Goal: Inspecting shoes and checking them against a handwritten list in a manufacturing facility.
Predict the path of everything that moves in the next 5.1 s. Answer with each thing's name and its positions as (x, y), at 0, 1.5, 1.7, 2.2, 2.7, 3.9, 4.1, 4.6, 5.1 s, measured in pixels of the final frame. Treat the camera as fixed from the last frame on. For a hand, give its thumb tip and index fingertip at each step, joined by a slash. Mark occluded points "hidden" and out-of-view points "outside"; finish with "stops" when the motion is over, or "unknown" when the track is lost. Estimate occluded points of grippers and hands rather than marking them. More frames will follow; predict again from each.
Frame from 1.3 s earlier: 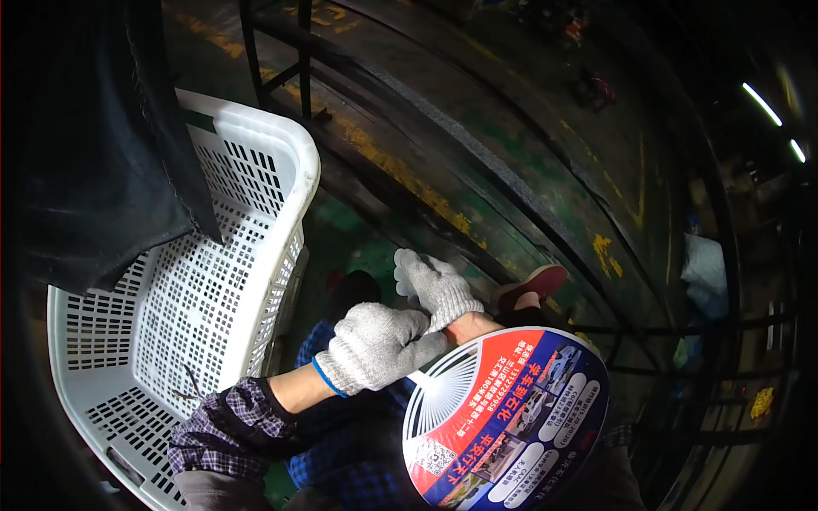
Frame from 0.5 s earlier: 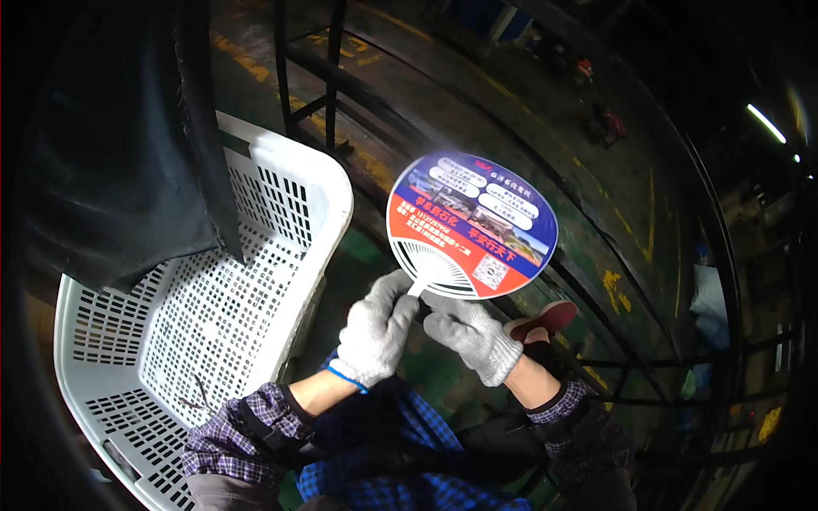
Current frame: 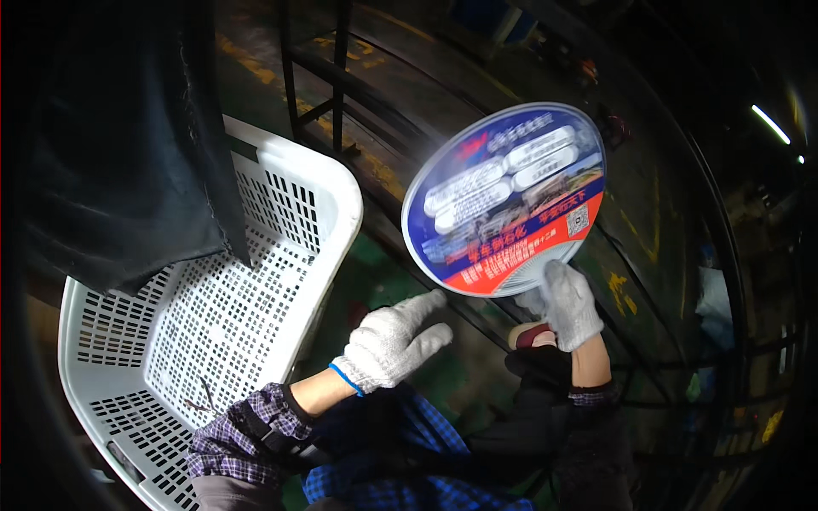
round blue and red advertising hand fan: (506, 202) (547, 337) (696, 364) (642, 384) (510, 323) (596, 388) (505, 345) (523, 359) (682, 361)
left hand: (443, 332)/(434, 301) (343, 276)/(394, 213) (346, 285)/(394, 216) (309, 233)/(388, 215) (296, 225)/(373, 200) (416, 293)/(399, 241) (413, 318)/(403, 251) (414, 309)/(386, 323) (423, 330)/(390, 325)
right hand: (545, 262)/(528, 279) (584, 297)/(586, 303) (630, 311)/(596, 298) (610, 298)/(589, 308) (604, 292)/(592, 291) (611, 296)/(588, 310) (591, 300)/(583, 313) (613, 297)/(598, 308) (615, 341)/(597, 355)

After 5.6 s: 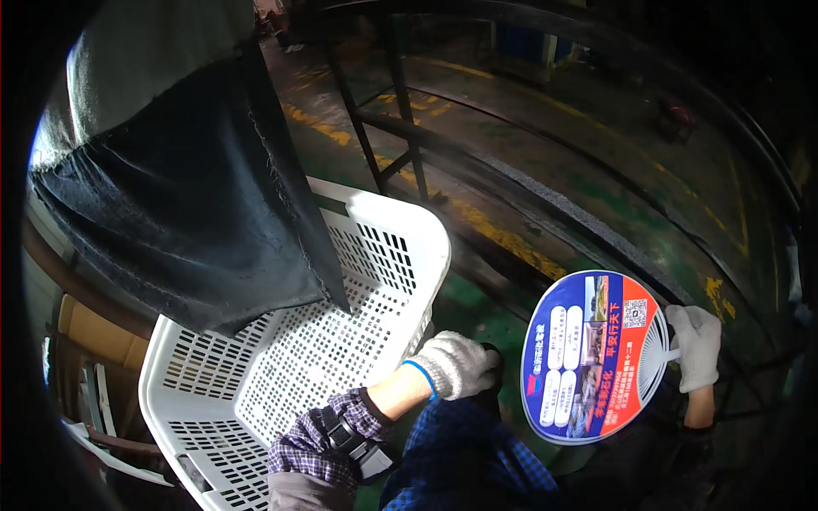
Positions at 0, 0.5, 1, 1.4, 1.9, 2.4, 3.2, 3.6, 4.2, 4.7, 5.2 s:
round blue and red advertising hand fan: (593, 358) (749, 332) (751, 336) (734, 351) (588, 353) (721, 371) (742, 337) (626, 371) (595, 367) (589, 336) (765, 310)
right hand: (686, 310)/(680, 329) (698, 310)/(682, 314) (683, 314)/(673, 324) (675, 318)/(671, 322) (677, 318)/(670, 328) (689, 313)/(678, 322) (683, 306)/(669, 320) (680, 315)/(672, 311) (676, 313)/(671, 321) (684, 313)/(680, 329) (672, 313)/(675, 323)

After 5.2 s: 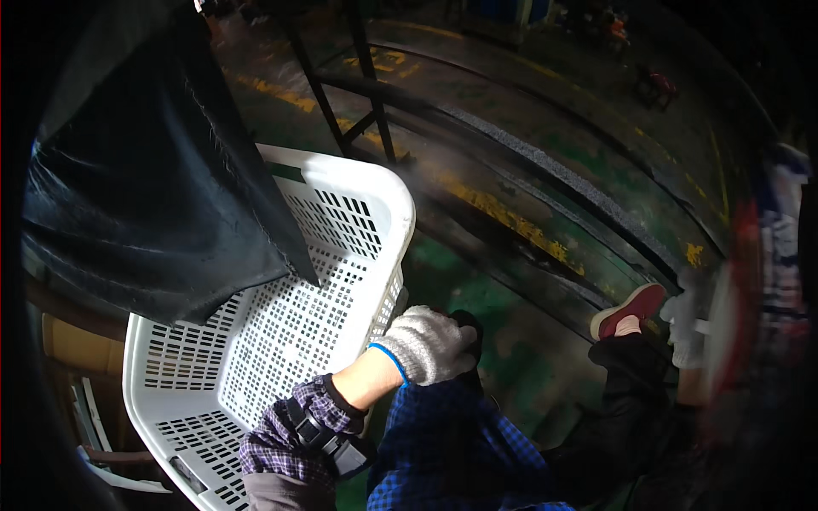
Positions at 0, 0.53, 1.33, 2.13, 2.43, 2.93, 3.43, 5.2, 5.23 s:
round blue and red advertising hand fan: (760, 287) (758, 304) (757, 303) (754, 304) (769, 320) (748, 308) (576, 324) (246, 430) (249, 425)
left hand: (469, 360)/(458, 341) (469, 358)/(458, 340) (469, 360)/(458, 341) (471, 362)/(459, 343) (470, 361)/(460, 342) (470, 361)/(459, 345) (471, 361)/(459, 346) (295, 450)/(292, 450) (302, 451)/(293, 450)
right hand: (661, 281)/(664, 292) (671, 274)/(665, 293) (663, 288)/(661, 300) (673, 281)/(665, 289) (683, 271)/(674, 284) (673, 279)/(665, 294) (680, 277)/(671, 281) (325, 357)/(341, 350) (326, 358)/(341, 351)

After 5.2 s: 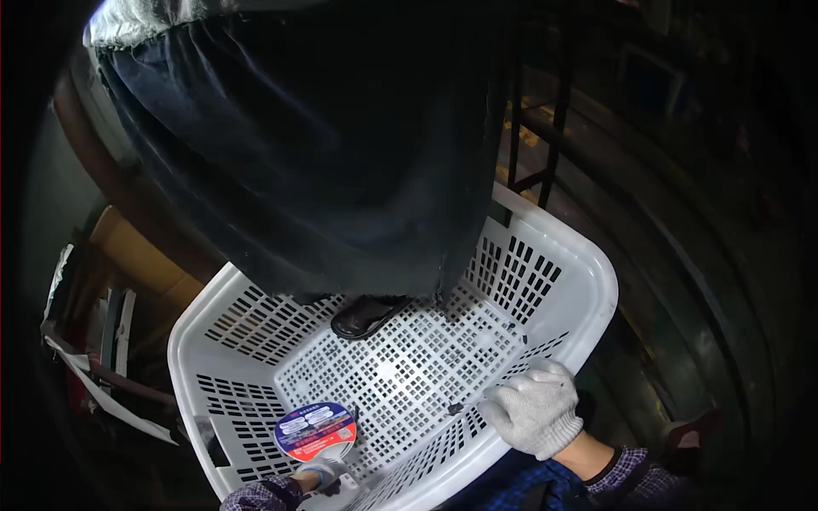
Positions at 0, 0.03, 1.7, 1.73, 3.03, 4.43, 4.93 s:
round blue and red advertising hand fan: (316, 432) (321, 428) (361, 409) stops
black sandal: (367, 316) (367, 316) (399, 388) (397, 388) (703, 438) (649, 408) (618, 399)
left hand: (340, 458)/(334, 456) (347, 462)/(334, 456) (352, 372)/(345, 373) (348, 375)/(340, 372) (642, 434)/(646, 409) (618, 378)/(624, 373) (625, 403)/(600, 369)
right hand: (487, 405)/(500, 401) (487, 406)/(501, 402) (470, 405)/(488, 399) (469, 405)/(486, 396) (645, 465)/(621, 451) (638, 443)/(631, 415) (603, 426)/(607, 416)

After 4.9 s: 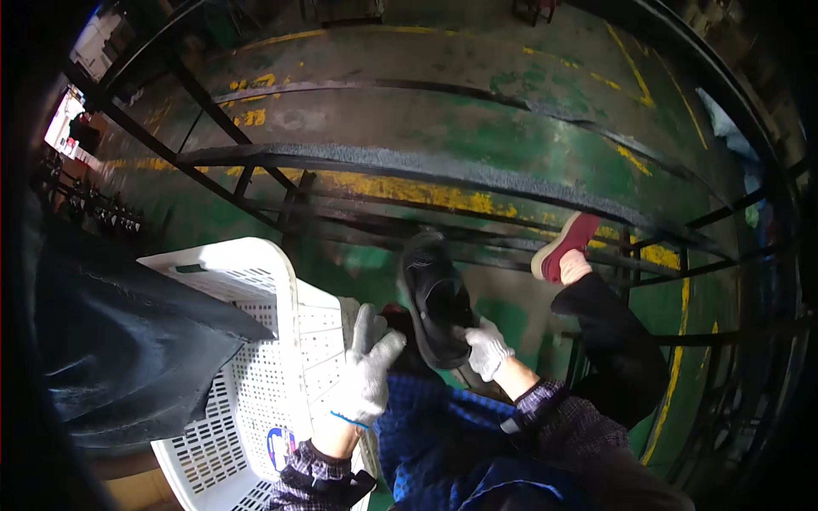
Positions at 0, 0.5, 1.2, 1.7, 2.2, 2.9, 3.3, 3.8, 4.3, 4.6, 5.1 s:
black sandal: (436, 300) (461, 215) stops
black sandal: hidden hidden hidden (234, 347) (234, 347) (285, 367) (164, 335) (437, 313) (370, 358) (339, 346) (431, 307)
left hand: (396, 336)/(368, 310) (440, 375)/(423, 327) (425, 397)/(429, 357) (427, 388)/(431, 355) (260, 331)/(258, 326) (263, 372)/(266, 370) (194, 414)/(193, 386) (402, 421)/(414, 417) (362, 387)/(389, 322) (313, 336)/(338, 305) (416, 335)/(395, 300)
right hand: (449, 327)/(453, 310) (451, 259)/(460, 252) (491, 153)/(514, 168) (497, 152)/(520, 160) (517, 151)/(535, 164) (519, 151)/(531, 144) (326, 399)/(311, 294) (478, 325)/(451, 373) (420, 372)/(408, 319) (418, 375)/(393, 360) (446, 342)/(441, 319)

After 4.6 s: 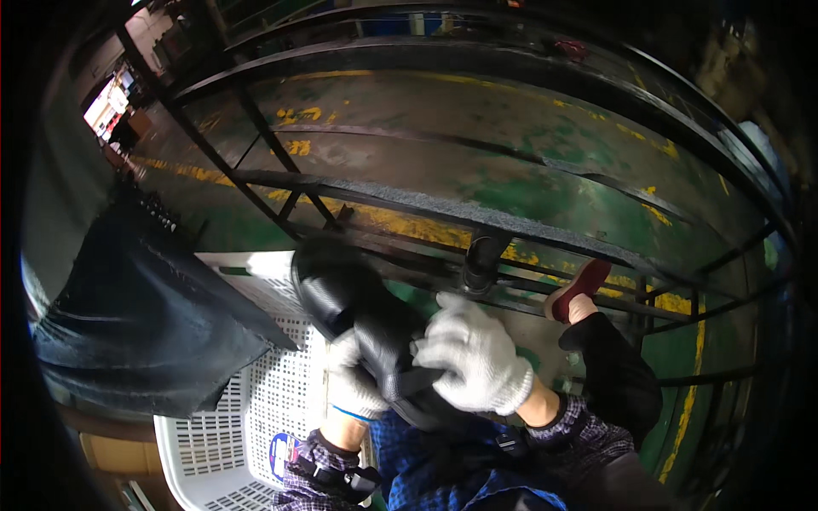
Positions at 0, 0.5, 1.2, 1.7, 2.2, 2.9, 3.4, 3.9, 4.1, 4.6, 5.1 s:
black sandal: (484, 255) (484, 255) (484, 255) (487, 249) (486, 251) (465, 354) (221, 207) (146, 276) (141, 304) (140, 307) (124, 312)
black sandal: (373, 332) (449, 329) (510, 254) (519, 256) (518, 266) (471, 391) (238, 219) (167, 280) (171, 291) (172, 290) (149, 309)
left hand: (349, 331)/(372, 312) (434, 344)/(419, 318) (434, 366)/(428, 337) (506, 271)/(505, 272) (508, 282)/(485, 257) (470, 366)/(467, 362) (216, 221)/(214, 219) (147, 273)/(149, 279) (149, 291)/(149, 296) (158, 295)/(156, 302) (130, 312)/(130, 322)
right hand: (431, 370)/(414, 350) (459, 363)/(457, 344) (525, 264)/(526, 263) (533, 214)/(547, 232) (528, 212)/(540, 231) (529, 211)/(541, 232) (534, 214)/(548, 232) (568, 221)/(575, 234) (579, 227)/(584, 234) (580, 220)/(590, 232) (505, 212)/(510, 209)

